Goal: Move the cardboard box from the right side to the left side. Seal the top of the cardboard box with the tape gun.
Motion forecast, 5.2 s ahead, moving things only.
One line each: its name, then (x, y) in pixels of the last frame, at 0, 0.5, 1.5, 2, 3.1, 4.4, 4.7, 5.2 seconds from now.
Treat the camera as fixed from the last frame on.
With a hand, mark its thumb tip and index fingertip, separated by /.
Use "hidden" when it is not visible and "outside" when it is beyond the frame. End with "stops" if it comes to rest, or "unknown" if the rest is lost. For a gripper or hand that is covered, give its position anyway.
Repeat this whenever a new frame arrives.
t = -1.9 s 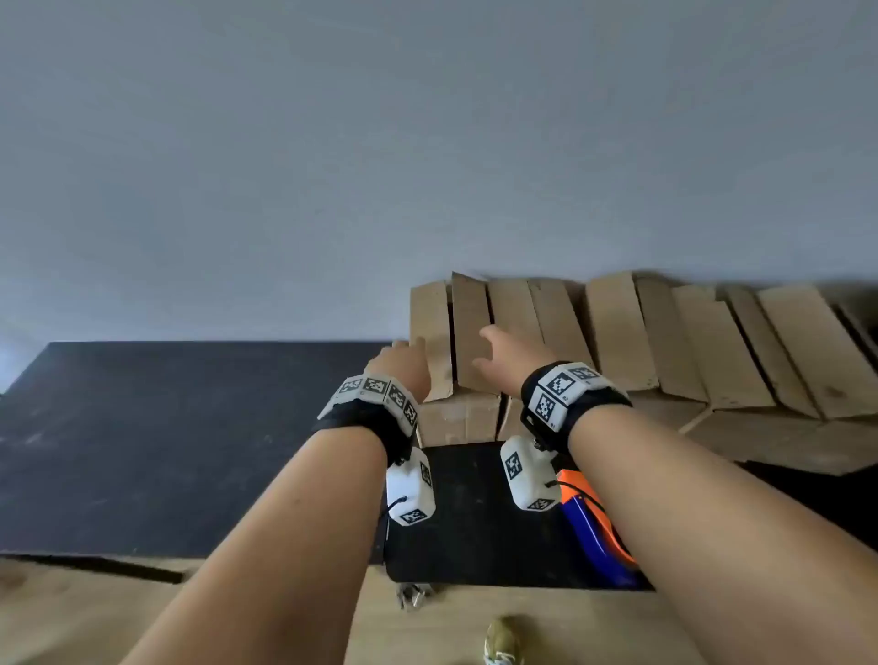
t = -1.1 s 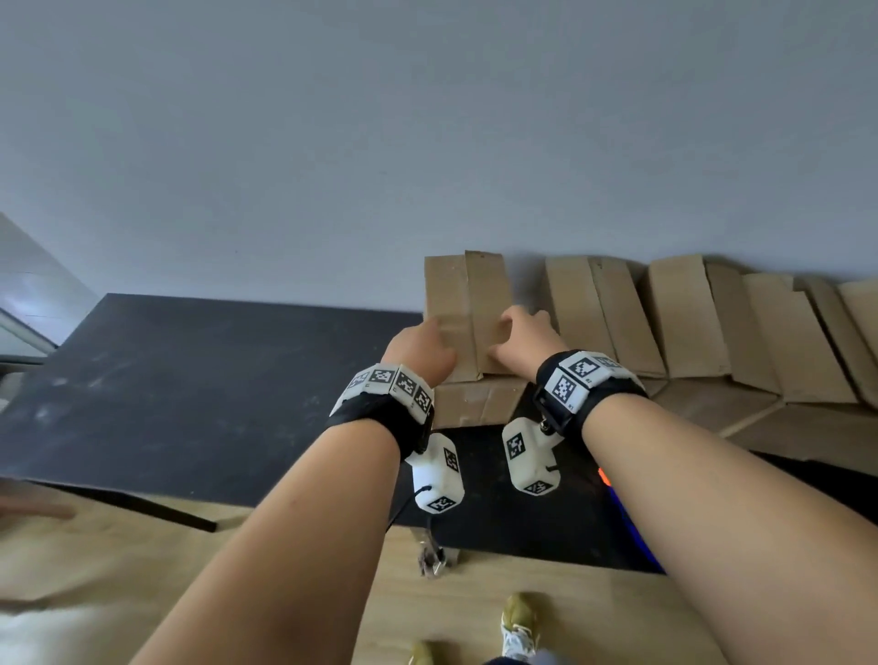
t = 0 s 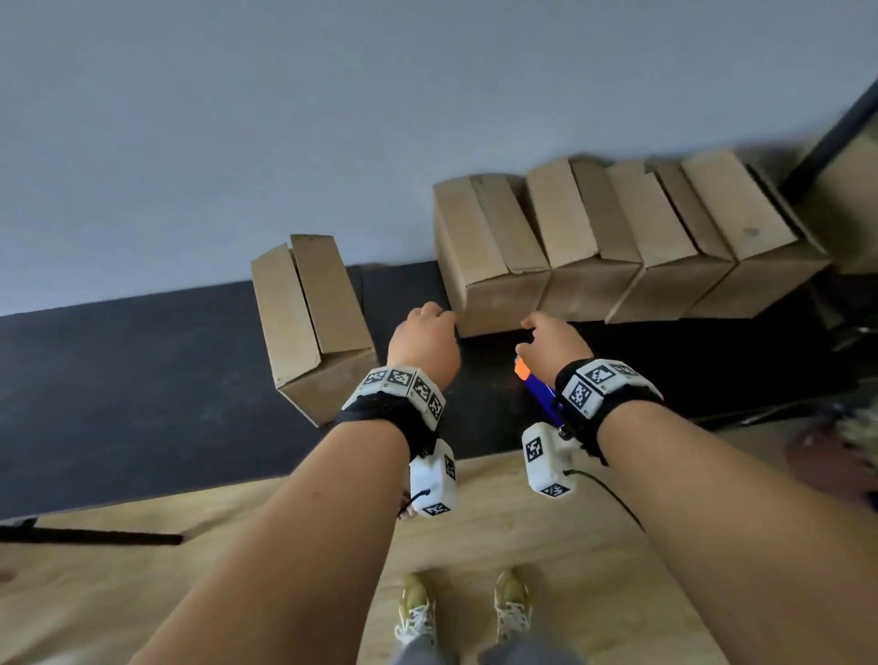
brown cardboard box: (314, 329) (314, 329) (318, 320) (318, 325) (305, 341) (260, 348) stops
orange and blue tape gun: (543, 389) (570, 384) (440, 330) (338, 302) (259, 272) (210, 270) (208, 260) (236, 278)
left hand: (444, 330)/(449, 315) (500, 374)/(499, 363) (323, 347)/(336, 317) (258, 349)/(280, 322) (197, 243)/(218, 255) (205, 258)/(186, 257) (208, 222)/(196, 226) (183, 217)/(175, 224)
right hand: (520, 345)/(523, 323) (543, 396)/(567, 402) (429, 327)/(441, 338) (343, 313)/(360, 320) (278, 274)/(293, 282) (221, 255)/(257, 276) (228, 244)/(264, 262) (243, 256)/(286, 279)

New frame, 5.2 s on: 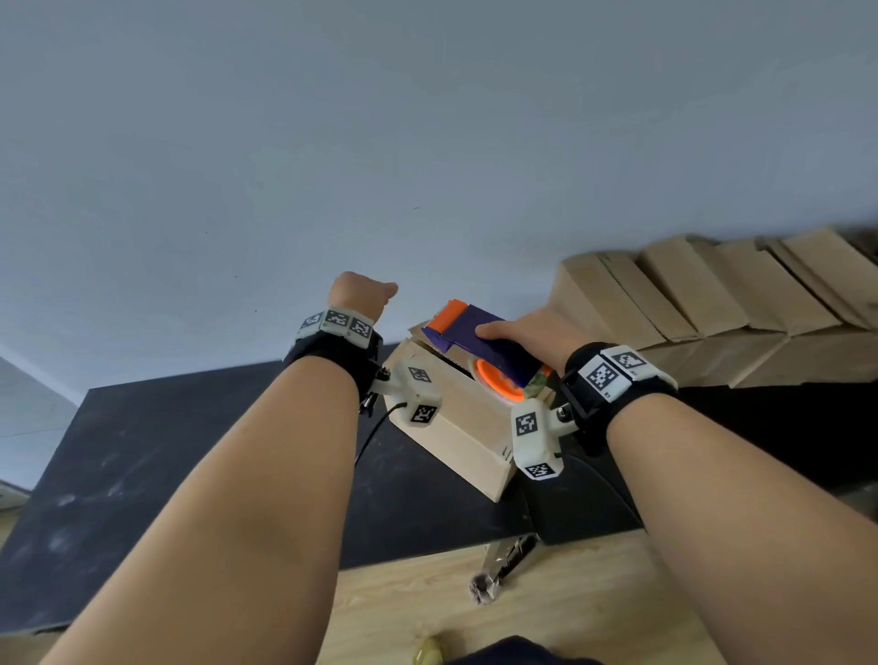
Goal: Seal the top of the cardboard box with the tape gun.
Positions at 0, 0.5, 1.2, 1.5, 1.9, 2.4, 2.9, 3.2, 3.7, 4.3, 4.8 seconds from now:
brown cardboard box: (460, 414) (460, 414) (447, 403) (451, 399) (448, 398) (448, 408) (463, 406) (457, 406) (467, 401) (478, 407) (468, 403)
orange and blue tape gun: (486, 350) (474, 362) (461, 367) (461, 367) (462, 370) (465, 369) (504, 395) (503, 396) (543, 410) (554, 425) (550, 428)
left hand: (385, 292)/(383, 299) (381, 318)/(383, 322) (383, 340)/(390, 348) (394, 339)/(398, 347) (389, 348)/(393, 351) (394, 380)/(414, 342) (393, 381)/(411, 339) (432, 376)/(432, 351) (436, 373)/(434, 350) (473, 400)/(469, 372) (477, 400)/(474, 373)
right hand: (472, 329)/(493, 349) (459, 341)/(487, 355) (447, 348)/(475, 360) (449, 351)/(477, 362) (447, 350)/(473, 362) (447, 349)/(476, 360) (485, 376)/(512, 380) (482, 378)/(506, 383) (525, 394)/(545, 399) (532, 406)/(555, 411) (532, 405)/(557, 418)

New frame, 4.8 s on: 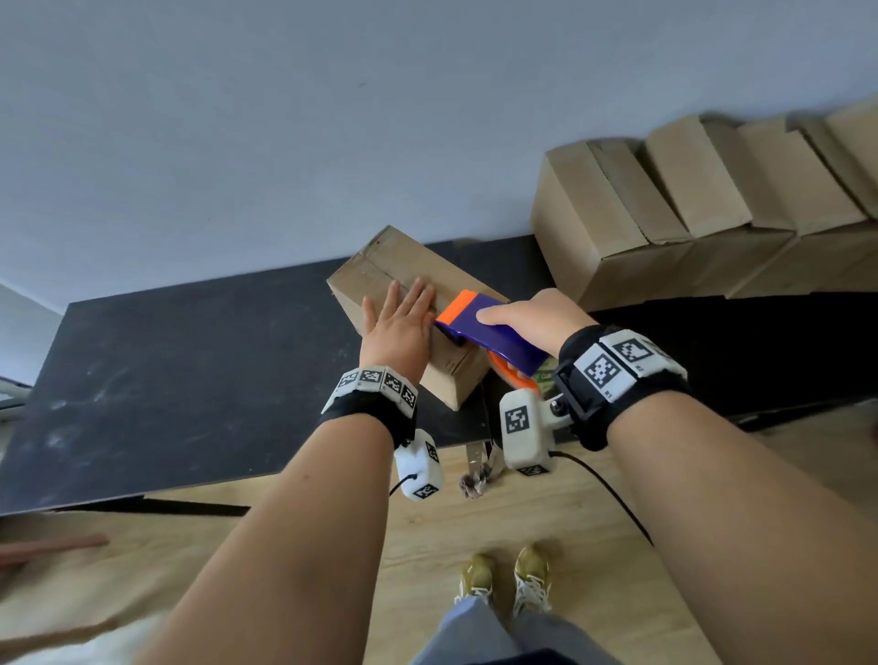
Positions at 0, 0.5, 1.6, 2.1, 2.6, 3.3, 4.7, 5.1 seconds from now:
brown cardboard box: (414, 313) (428, 316) (440, 321) (444, 319) (444, 321) (447, 320) (440, 318) (440, 311)
orange and blue tape gun: (495, 337) (551, 367) (557, 377) (543, 390) (559, 397) (542, 407) (552, 388) (571, 396)
left hand: (427, 309)/(428, 281) (429, 307)/(431, 283) (460, 352)/(465, 310) (459, 352)/(465, 310) (460, 351)/(465, 311) (486, 336)/(470, 319) (489, 337)/(473, 302) (489, 330)/(470, 286)
right hand: (474, 313)/(506, 327) (527, 344)/(555, 359) (541, 354)/(569, 368) (529, 365)/(552, 386) (547, 380)/(568, 396) (534, 384)/(554, 396) (549, 356)/(563, 374) (567, 365)/(582, 385)

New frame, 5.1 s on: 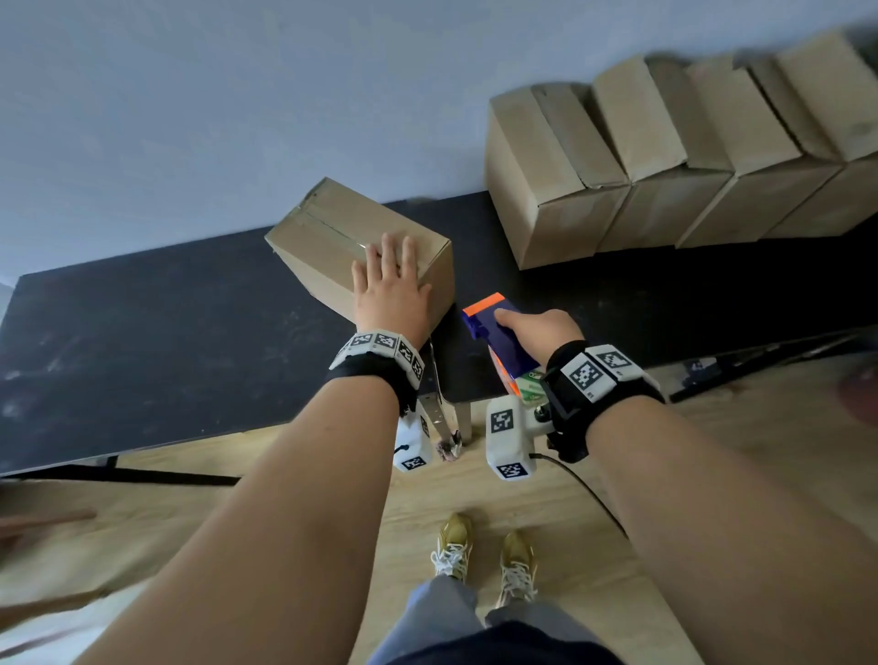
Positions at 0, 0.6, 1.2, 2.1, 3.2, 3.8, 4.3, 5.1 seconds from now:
brown cardboard box: (362, 258) (351, 271) (326, 309) (330, 301) (330, 301) (340, 285) (352, 290) (316, 283)
orange and blue tape gun: (503, 343) (500, 315) (478, 288) (479, 288) (484, 286) (433, 263) stops
left hand: (425, 281)/(404, 237) (380, 280)/(380, 234) (391, 296)/(369, 278) (417, 257)/(418, 272) (357, 195)/(355, 216) (369, 200)/(350, 218) (363, 200)/(361, 221) (373, 240)/(377, 219)
right hand: (498, 311)/(516, 332) (492, 282)/(511, 307) (472, 254)/(497, 282) (476, 238)/(491, 286) (471, 241)/(502, 278) (428, 230)/(460, 257) (427, 230)/(461, 258) (427, 237)/(454, 264)

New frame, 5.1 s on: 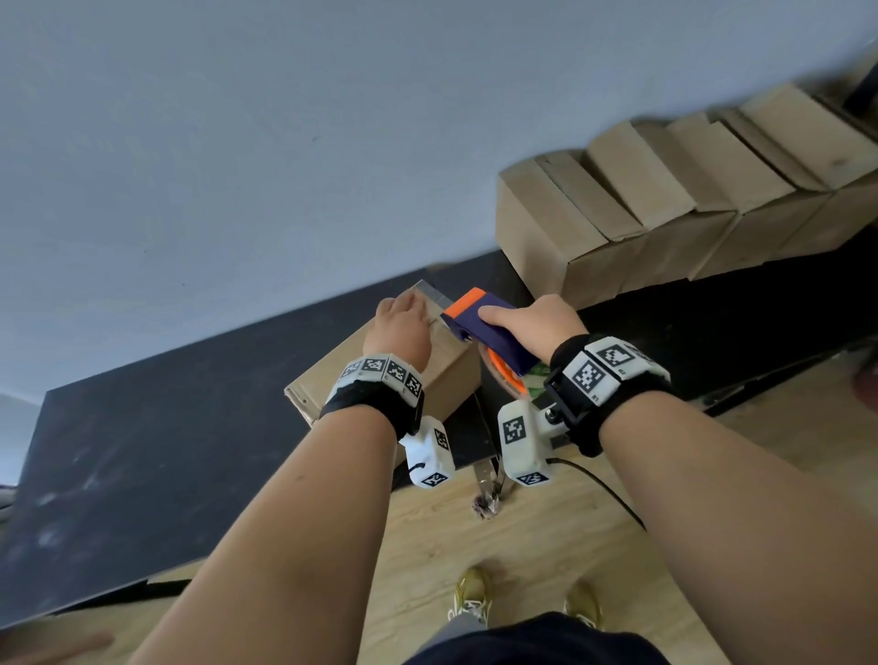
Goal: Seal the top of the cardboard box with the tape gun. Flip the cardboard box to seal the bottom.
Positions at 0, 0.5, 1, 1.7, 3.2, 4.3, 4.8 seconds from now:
brown cardboard box: (387, 367) (401, 372) (403, 374) (397, 371) (399, 379) (389, 342) (392, 336)
orange and blue tape gun: (494, 336) (551, 382) (539, 387) (536, 381) (544, 375) hidden hidden
left hand: (420, 315)/(419, 294) (443, 316)/(415, 290) (460, 326)/(414, 293) (460, 326)/(414, 294) (479, 355)/(450, 323) (362, 391)/(371, 370) (358, 380)/(367, 354)
right hand: (485, 310)/(516, 331) (531, 352)/(563, 369) (520, 359)/(551, 369) (522, 345)/(538, 370) (544, 341)/(544, 347) (475, 340)/(447, 332) (472, 342)/(459, 336)

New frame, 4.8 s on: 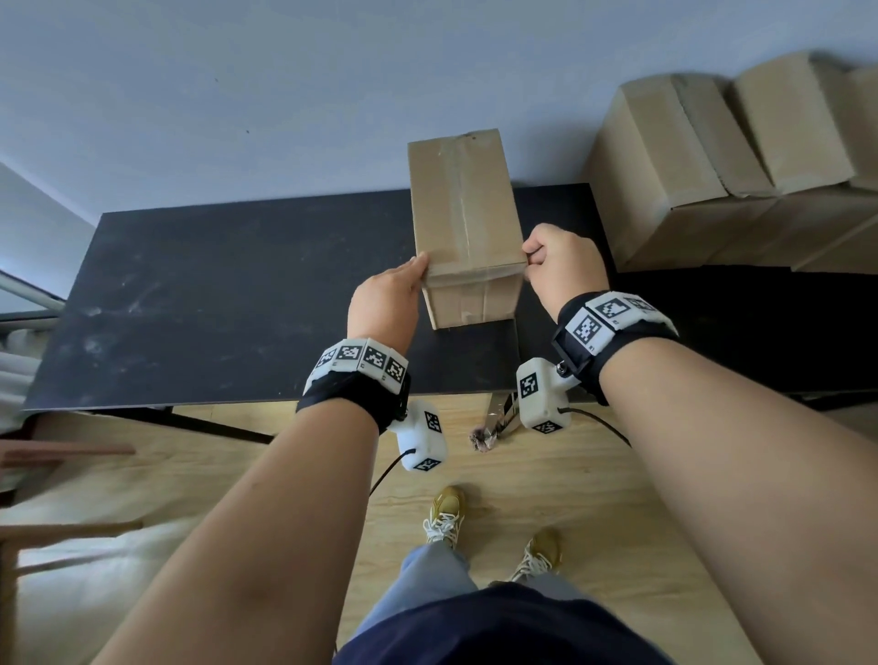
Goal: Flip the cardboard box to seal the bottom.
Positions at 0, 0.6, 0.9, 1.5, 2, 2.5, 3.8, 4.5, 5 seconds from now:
brown cardboard box: (468, 229) (466, 225) (467, 226) (466, 223) (466, 223) (468, 223) (459, 229) (417, 280) (418, 277)
orange and blue tape gun: hidden hidden hidden (600, 285) (600, 285) (600, 285) (600, 285) (600, 285) (592, 315)
left hand: (411, 274)/(426, 250) (415, 273)/(426, 245) (422, 272)/(422, 247) (449, 273)/(426, 253) (433, 273)/(420, 257) (414, 278)/(423, 248) (498, 265)/(471, 256) (426, 274)/(429, 254) (484, 276)/(476, 244)
right hand: (540, 267)/(527, 257) (537, 259)/(526, 253) (523, 261)/(526, 254) (497, 266)/(520, 253) (509, 265)/(524, 259) (535, 265)/(527, 262) (580, 258)/(564, 252) (524, 273)/(508, 241) (585, 320)/(606, 314)

